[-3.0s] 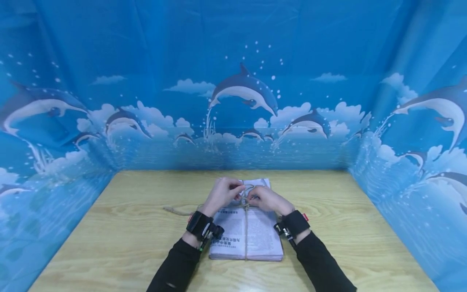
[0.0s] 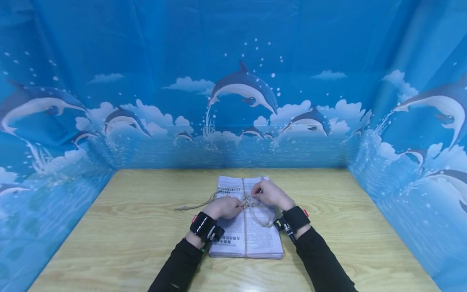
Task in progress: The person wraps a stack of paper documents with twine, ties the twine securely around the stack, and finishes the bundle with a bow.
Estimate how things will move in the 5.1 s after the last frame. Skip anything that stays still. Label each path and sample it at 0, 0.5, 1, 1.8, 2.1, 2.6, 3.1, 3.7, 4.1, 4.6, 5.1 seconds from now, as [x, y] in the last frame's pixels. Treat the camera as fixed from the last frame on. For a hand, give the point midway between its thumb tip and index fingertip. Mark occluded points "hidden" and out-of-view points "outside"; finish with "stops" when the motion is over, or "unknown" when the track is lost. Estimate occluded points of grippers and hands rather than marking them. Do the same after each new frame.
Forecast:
left hand: [238, 212] [236, 213] [235, 212] [244, 204] [242, 204] [234, 209] [234, 210] [233, 212] [237, 214] stops

